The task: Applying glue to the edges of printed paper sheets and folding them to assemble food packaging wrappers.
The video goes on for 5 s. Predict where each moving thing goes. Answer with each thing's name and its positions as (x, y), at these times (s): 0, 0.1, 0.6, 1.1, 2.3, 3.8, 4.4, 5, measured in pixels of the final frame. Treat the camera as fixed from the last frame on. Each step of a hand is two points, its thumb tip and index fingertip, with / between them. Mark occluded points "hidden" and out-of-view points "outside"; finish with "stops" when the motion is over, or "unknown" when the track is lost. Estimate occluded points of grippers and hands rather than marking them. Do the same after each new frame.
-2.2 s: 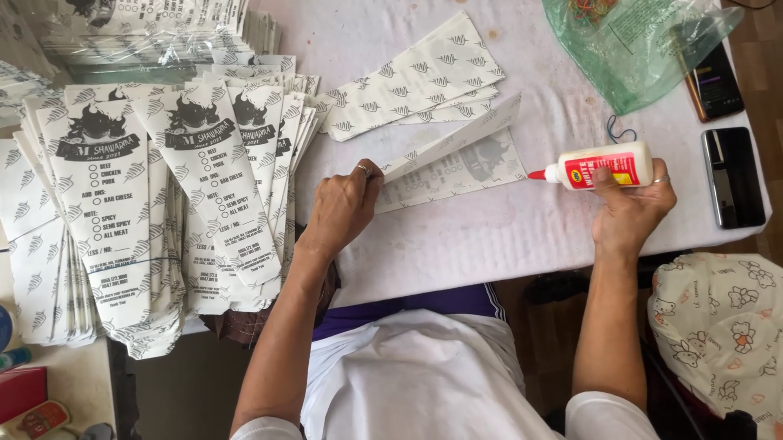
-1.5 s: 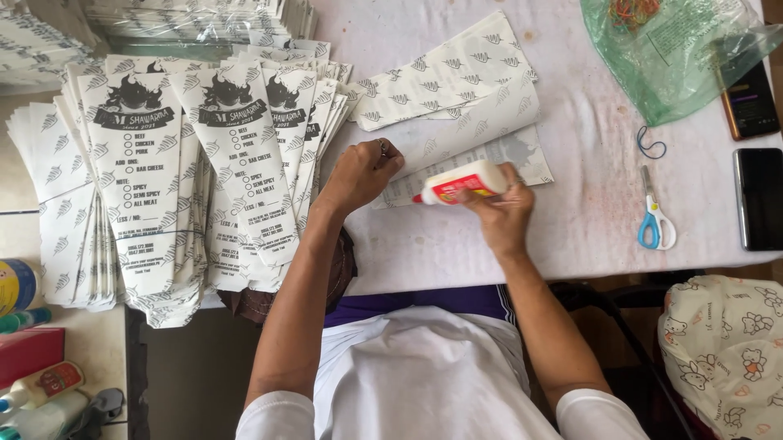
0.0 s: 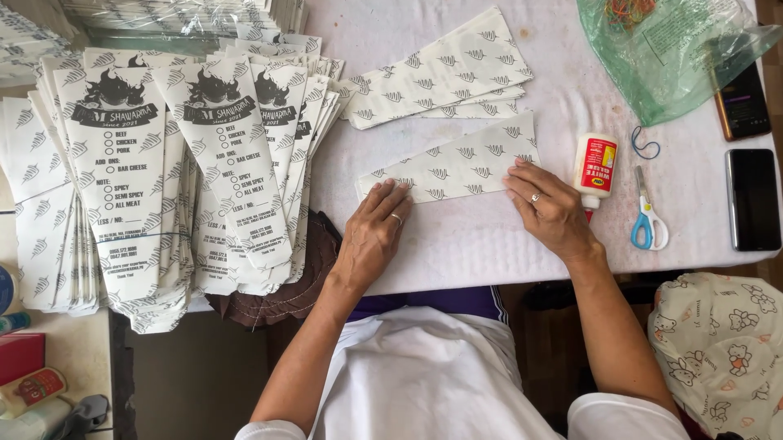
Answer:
white glue bottle with red tip: (596, 170) (596, 170) (596, 170) (596, 170) (596, 170) (594, 179) (542, 190) (612, 172)
printed paper wrapper: (453, 165) (453, 165) (450, 167) (442, 168) (462, 228) (247, 164) stops
printed paper wrapper: (440, 71) (440, 71) (440, 71) (440, 71) (440, 71) (461, 164) (459, 163) (463, 154)
left hand: (406, 210)/(410, 203) (404, 218)/(410, 203) (442, 179)/(444, 161) (358, 214)/(343, 181) (442, 288)/(440, 273) (402, 180)/(400, 195) (401, 192)/(401, 194) (389, 174)/(383, 180)
right hand: (505, 187)/(504, 180) (491, 202)/(492, 184) (459, 192)/(463, 156) (476, 195)/(517, 116) (509, 136)/(515, 100) (583, 185)/(611, 172) (528, 203)/(562, 190) (603, 172)/(634, 181)

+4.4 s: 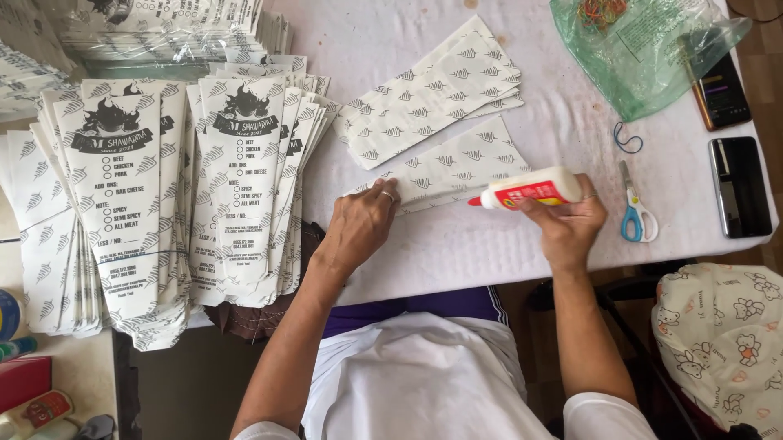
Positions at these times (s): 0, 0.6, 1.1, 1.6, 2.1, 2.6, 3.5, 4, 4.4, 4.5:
white glue bottle with red tip: (531, 191) (599, 169) (510, 182) (414, 192) (576, 155) (585, 170) stops
printed paper wrapper: (448, 169) (452, 160) (443, 156) (443, 145) (441, 170) (439, 171) (438, 176) (446, 188) (396, 228) (306, 190)
printed paper wrapper: (434, 100) (434, 100) (434, 100) (434, 100) (434, 100) (434, 100) (434, 100) (434, 100) (433, 117) (438, 129)
left hand: (392, 199)/(393, 201) (380, 183)/(375, 189) (380, 180)/(380, 181) (375, 178)/(375, 179) (393, 215)/(396, 208) (399, 217)/(401, 212) (433, 233)/(374, 183) (474, 300)/(453, 205) (357, 246)/(343, 210) (273, 208)/(248, 183)
right hand: (518, 204)/(550, 189) (588, 170)/(620, 176) (497, 189)/(527, 175) (407, 205)/(425, 188) (572, 160)/(560, 159) (499, 188)/(497, 186) (470, 190)/(484, 129) (510, 134)/(510, 103) (465, 131)/(445, 108) (469, 133)/(450, 127)

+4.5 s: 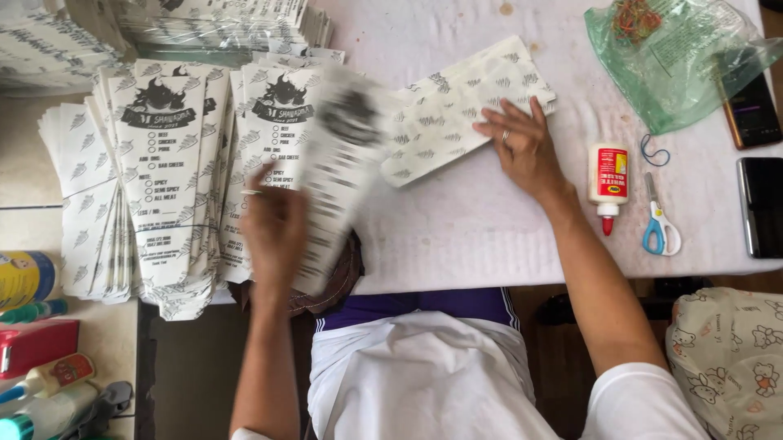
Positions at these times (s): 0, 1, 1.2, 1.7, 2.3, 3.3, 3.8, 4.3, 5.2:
white glue bottle with red tip: (609, 180) (613, 185) (565, 198) (549, 195) (607, 190) (604, 181) stops
printed paper wrapper: (333, 177) (279, 173) (279, 173) (279, 173) (279, 173) (279, 173) (279, 173) (279, 173) hidden
printed paper wrapper: (465, 127) (473, 173) (474, 174) (476, 161) (481, 161) (473, 173) (469, 175) (464, 248) (296, 179)
printed paper wrapper: hidden (465, 101) (465, 101) (465, 101) (465, 101) (465, 101) (465, 101) (465, 101) (472, 163)
left hand: (301, 192)/(280, 166) (428, 198)/(416, 208) (421, 210)/(421, 204) (411, 180)/(411, 184) (416, 174)/(411, 180) (427, 232)/(439, 202) (430, 235)/(440, 205) (443, 274)/(460, 245) (435, 204)/(433, 182)
right hand: (493, 134)/(475, 127) (609, 192)/(640, 179) (559, 210)/(598, 192) (538, 205)/(571, 192) (598, 194)/(633, 196) (609, 171)/(629, 163) (502, 233)/(527, 182) (509, 134)/(505, 96) (594, 183)/(658, 161)

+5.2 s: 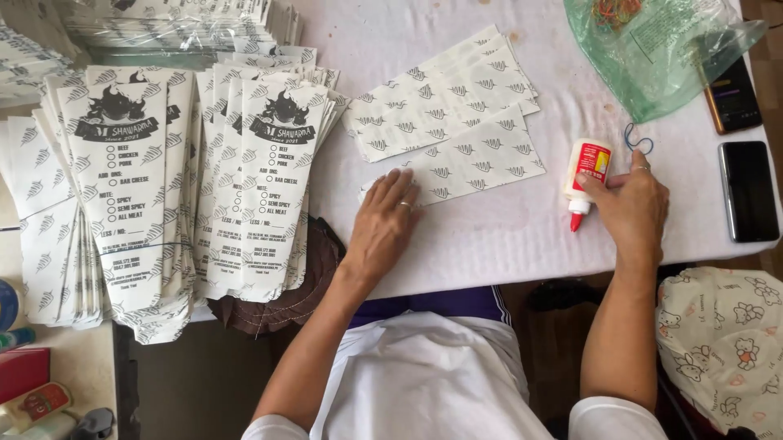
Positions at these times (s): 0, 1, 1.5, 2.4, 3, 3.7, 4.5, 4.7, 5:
white glue bottle with red tip: (586, 175) (503, 183) (619, 164) (424, 194) (582, 165) (594, 173) stops
printed paper wrapper: (455, 164) (458, 160) (463, 153) (457, 143) (455, 170) (454, 171) (452, 181) (451, 176) (453, 203)
left hand: (420, 207)/(416, 185) (404, 181)/(405, 189) (404, 169)/(398, 177) (394, 163)/(396, 163) (424, 232)/(424, 199) (423, 226)/(414, 197) (469, 235)/(436, 169) (471, 252)/(441, 175) (467, 298)/(450, 214)
right hand: (580, 177)/(642, 153) (492, 194)/(521, 178) (613, 162)/(641, 166) (420, 204)/(441, 183) (569, 168)/(583, 153) (521, 191)/(527, 157) (450, 212)/(451, 164) (478, 225)/(508, 168) (514, 162)/(540, 126)

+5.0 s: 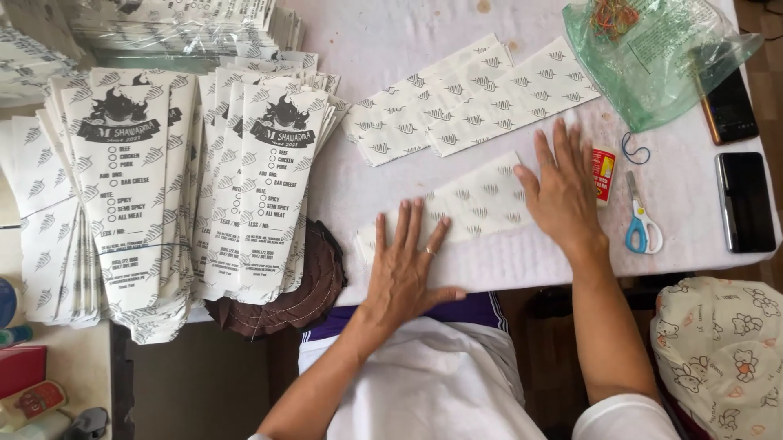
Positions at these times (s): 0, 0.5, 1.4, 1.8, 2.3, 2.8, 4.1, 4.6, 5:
white glue bottle with red tip: (599, 177) (599, 177) (603, 180) (547, 193) (621, 178) (559, 182) (603, 191) stops
printed paper wrapper: (453, 208) (279, 183) (248, 179) stops
printed paper wrapper: (516, 98) (475, 154) (461, 172) (465, 171) (468, 172) (458, 172) (451, 188) stops
left hand: (465, 302)/(449, 218) (257, 207)/(260, 216) (422, 217)/(424, 198) (402, 192)/(403, 193) (403, 188)/(396, 199) (402, 184)/(399, 196) (409, 229)/(410, 225) (409, 236)/(413, 228) (394, 258)/(397, 235)
right hand: (514, 168)/(539, 133) (456, 192)/(463, 152) (596, 182)/(608, 183) (532, 200)/(566, 188) (616, 174)/(644, 172) (555, 183)/(579, 178) (516, 207)/(511, 205) (510, 207)/(504, 204) (487, 250)/(483, 202)

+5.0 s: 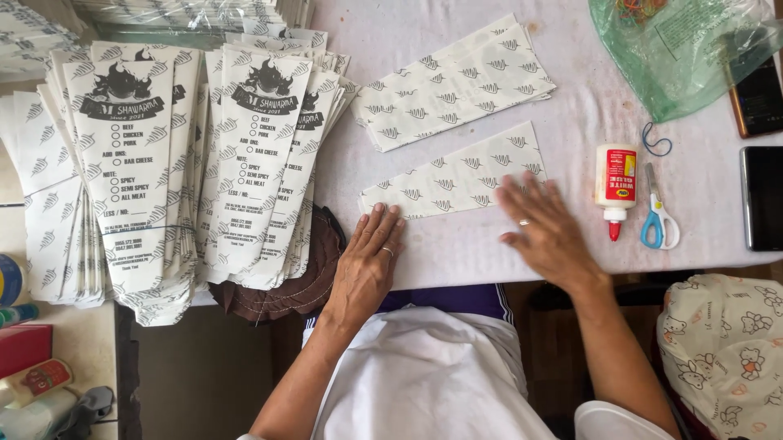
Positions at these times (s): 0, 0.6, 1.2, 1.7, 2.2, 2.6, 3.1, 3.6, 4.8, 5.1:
printed paper wrapper: (458, 176) (454, 177) (460, 194) (289, 143) (268, 163) stops
printed paper wrapper: (460, 88) (460, 88) (460, 88) (461, 133) (467, 170) (468, 169) (468, 170) (467, 168) (462, 177) (460, 170)
left hand: (400, 245)/(404, 221) (435, 199)/(421, 169) (483, 283)/(464, 191) (273, 176)/(241, 146) (422, 202)/(425, 188) (417, 211)/(421, 205) (415, 211)/(420, 206) (423, 219)/(433, 206) (444, 182)/(443, 154) (444, 182)/(448, 152)
right hand: (495, 239)/(494, 190) (479, 194)/(482, 145) (520, 133)/(506, 95) (502, 149)/(485, 143) (547, 191)/(544, 173) (539, 197)/(537, 189) (543, 195)/(540, 190) (528, 208)/(528, 187) (497, 162)/(534, 120) (472, 184)/(489, 142)

